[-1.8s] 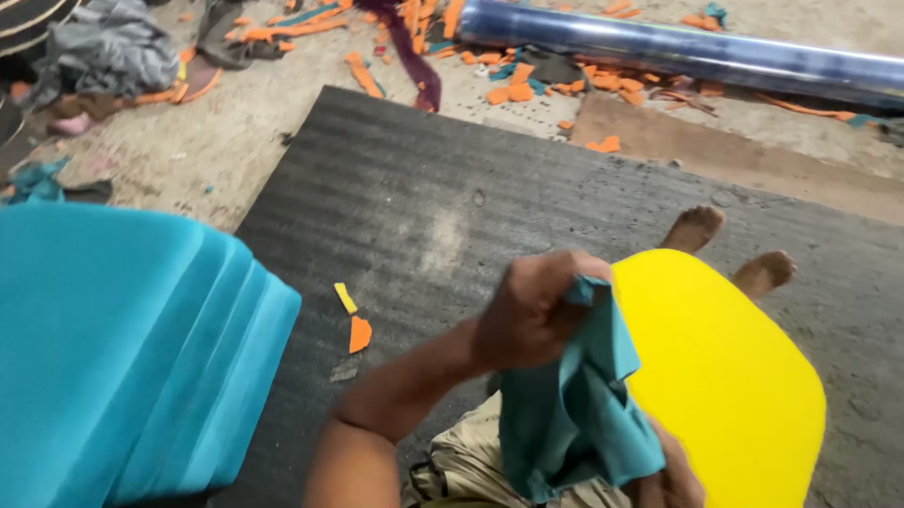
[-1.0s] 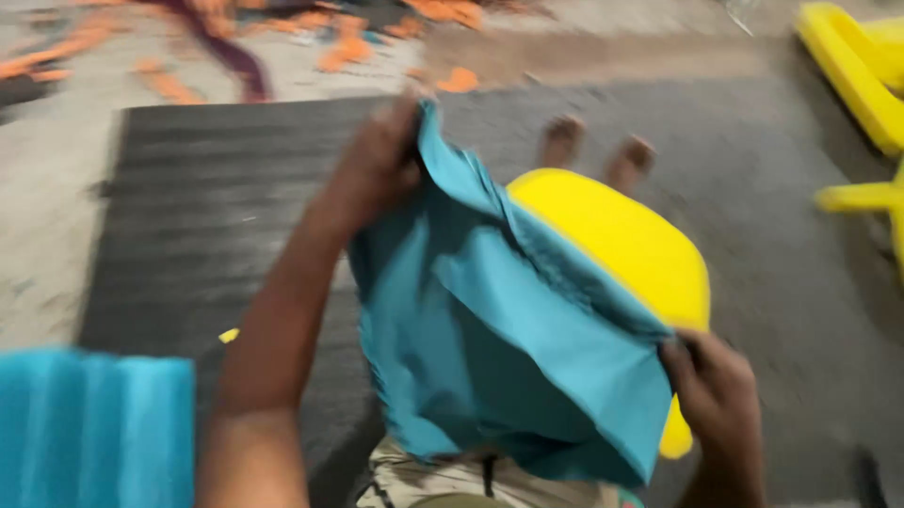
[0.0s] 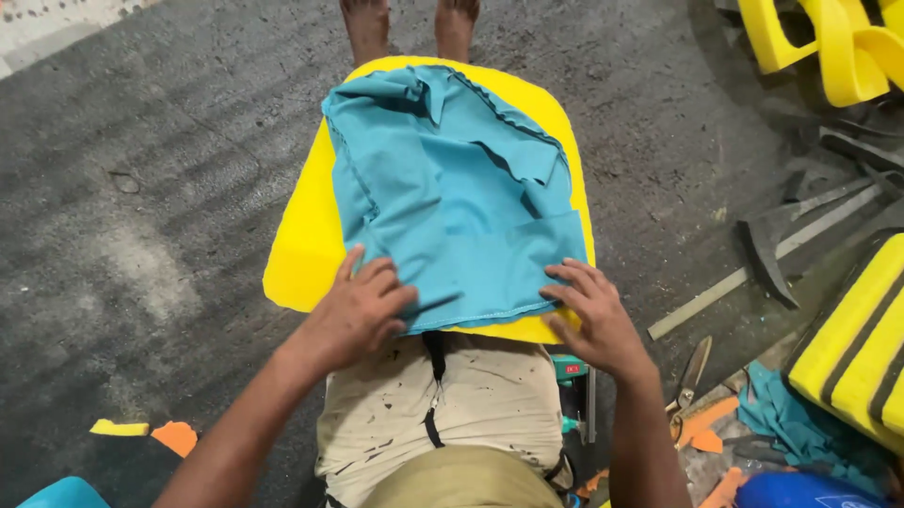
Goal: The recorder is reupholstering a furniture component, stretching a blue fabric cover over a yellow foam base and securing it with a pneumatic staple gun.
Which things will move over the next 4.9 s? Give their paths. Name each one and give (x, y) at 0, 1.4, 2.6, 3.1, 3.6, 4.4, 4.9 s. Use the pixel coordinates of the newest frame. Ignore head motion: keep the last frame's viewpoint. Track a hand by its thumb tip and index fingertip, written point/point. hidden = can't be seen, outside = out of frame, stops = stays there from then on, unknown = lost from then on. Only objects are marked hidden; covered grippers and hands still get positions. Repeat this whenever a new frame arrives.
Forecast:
teal fabric cover: (455, 205) (478, 55) (452, 203) (436, 260) (444, 299) (435, 288) (438, 282)
yellow foam seat base: (516, 96) (472, 268) (503, 91) (468, 118) (474, 146) (462, 143) (427, 133)
left hand: (402, 338)/(419, 293) outside (320, 256)/(315, 236) (300, 365)/(249, 334) (315, 414)/(286, 378) (288, 406)/(274, 405) (262, 438)/(239, 409)
right hand: (548, 324)/(546, 296) outside (577, 286)/(565, 269) (576, 338)/(582, 295) (591, 358)/(590, 322) (592, 389)/(614, 396) (634, 323)/(682, 273)

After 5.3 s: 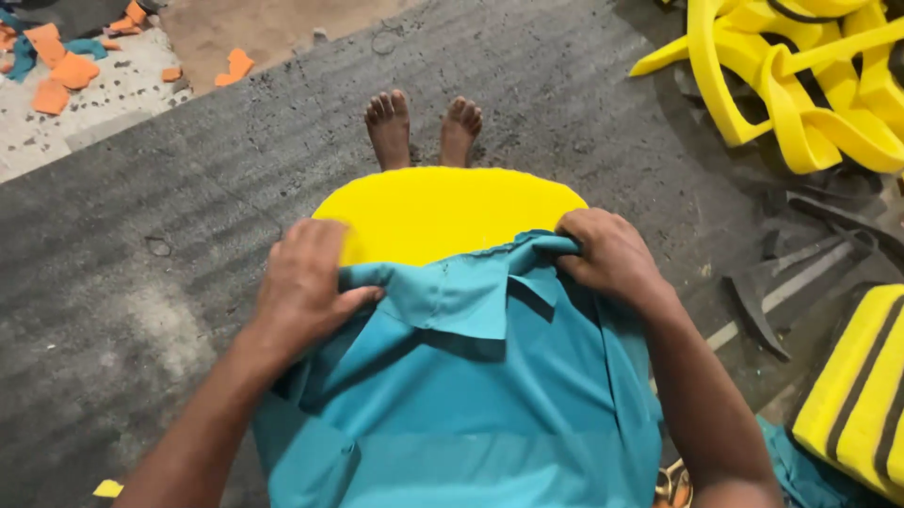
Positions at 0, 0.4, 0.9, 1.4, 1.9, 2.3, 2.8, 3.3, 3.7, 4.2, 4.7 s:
teal fabric cover: (459, 388) (465, 348) (457, 343) (461, 340) (454, 353) (469, 287) (465, 288) (476, 294) (470, 285) (462, 281) (441, 284)
yellow foam seat base: (445, 214) (445, 214) (454, 181) (451, 182) (432, 189) (594, 188) (599, 199) (581, 202) (579, 197) (547, 184) (518, 172)
left hand: (372, 287)/(330, 209) (362, 271)/(363, 253) (360, 208)/(352, 198) (358, 198)/(346, 190) (358, 212)/(336, 199) (539, 397)/(568, 379) (570, 394)/(593, 386) (539, 405)/(574, 391) (557, 416)/(577, 409) (570, 434)/(601, 430) (554, 423)/(572, 418)
right hand: (562, 259)/(565, 238) (566, 229)/(574, 201) (551, 196)/(556, 192) (548, 186)/(553, 185) (556, 184)/(561, 180) (669, 398)/(670, 391) (628, 446)/(628, 458) (640, 383)/(648, 383) (660, 436)/(655, 428) (640, 415)/(599, 375) (637, 401)/(592, 364)

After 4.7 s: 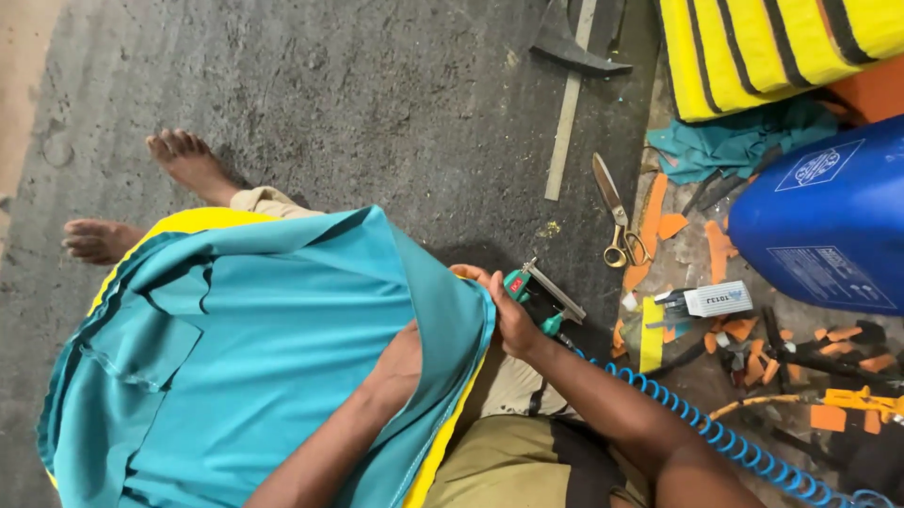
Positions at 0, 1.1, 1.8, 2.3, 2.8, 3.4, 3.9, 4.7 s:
teal fabric cover: (261, 367) (255, 395) (263, 394) (278, 394) (232, 407) (219, 461) (215, 467) (247, 431)
yellow foam seat base: (198, 220) (185, 244) (171, 253) (173, 264) (28, 420) outside outside (28, 442)
left hand: (460, 355)/(470, 334) (454, 334)/(466, 298) (460, 344)/(450, 259) (421, 350)/(393, 278) outside outside outside outside
right hand: (497, 273)/(451, 273) (493, 296)/(500, 309) (480, 274)/(478, 286) (478, 248)/(475, 252) (320, 474)/(304, 478) outside outside outside

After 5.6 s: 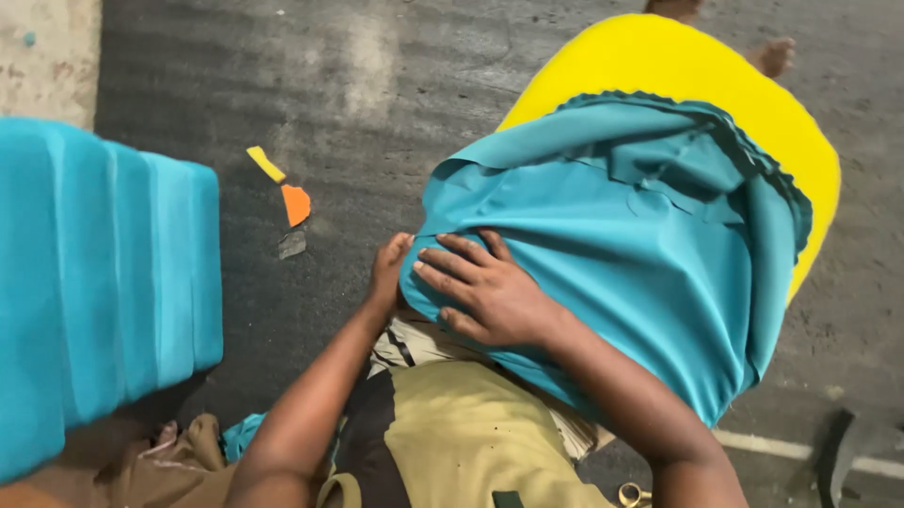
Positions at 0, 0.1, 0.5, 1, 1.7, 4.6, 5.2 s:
teal fabric cover: (621, 254) (610, 244) (598, 232) (588, 236) (605, 271) (611, 235) (580, 229)
yellow foam seat base: (678, 68) (702, 76) (575, 38) (724, 70) (818, 144) (819, 155) (754, 65)
left hand: (412, 236)/(421, 247) (414, 243)/(422, 246) (405, 218)/(419, 206) (464, 165)/(463, 158) (454, 123)/(449, 112) unknown
right hand: (446, 316)/(417, 266) (460, 305)/(441, 248) (771, 349)/(842, 334) (740, 350)/(726, 322) (804, 395)/(828, 406) (836, 216)/(823, 215) (879, 281)/(882, 269)

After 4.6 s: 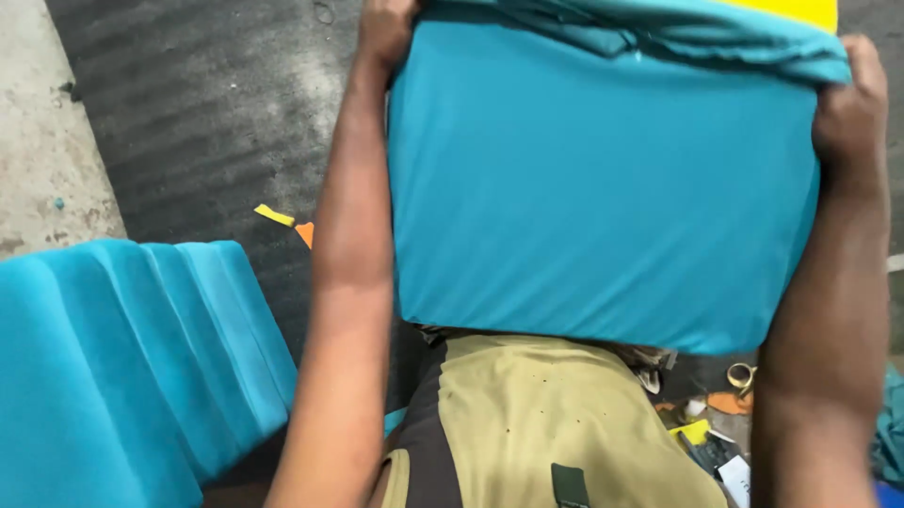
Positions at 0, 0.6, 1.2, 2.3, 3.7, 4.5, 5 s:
teal fabric cover: (600, 176) (548, 187) (586, 248) (592, 230) (578, 221) (586, 215) (573, 219)
yellow foam seat base: (791, 11) outside (644, 4) (696, 31) (631, 30) (372, 97) (372, 101)
right hand: (833, 70)/(819, 74) (884, 130)/(881, 117) (847, 139)/(880, 89) (832, 78)/(839, 105) outside (735, 16)/(717, 59) outside

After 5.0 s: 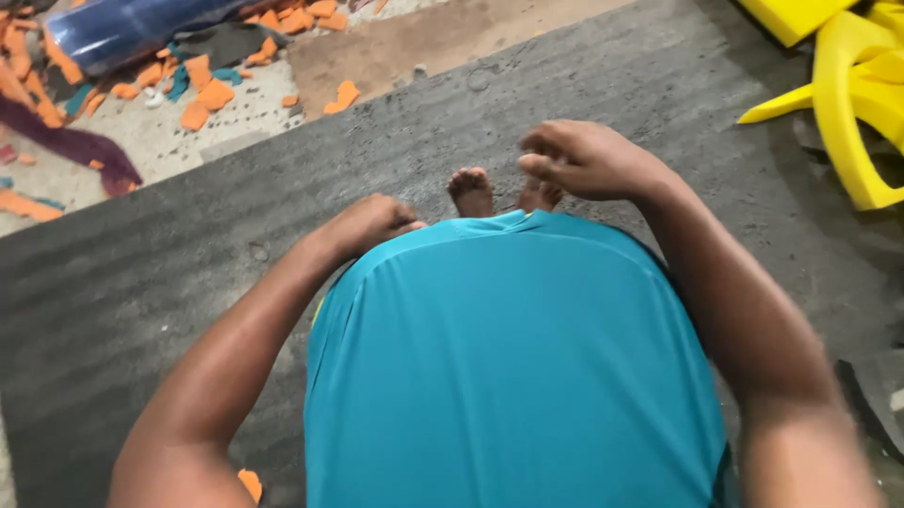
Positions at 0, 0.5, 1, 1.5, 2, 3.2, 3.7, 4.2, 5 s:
teal fabric cover: (508, 367) (506, 368) (510, 367) (511, 369) (509, 365) hidden hidden (614, 424) (509, 409)
left hand: (425, 229)/(415, 230) (423, 226)/(404, 226) (355, 285)/(361, 281) (357, 260)/(356, 261) (392, 214)/(372, 251) unknown
right hand: (522, 161)/(528, 164) (454, 221)/(463, 211) (455, 220)/(469, 210) (458, 217)/(469, 208) (458, 216)/(468, 207) outside outside outside (580, 254)/(567, 261)

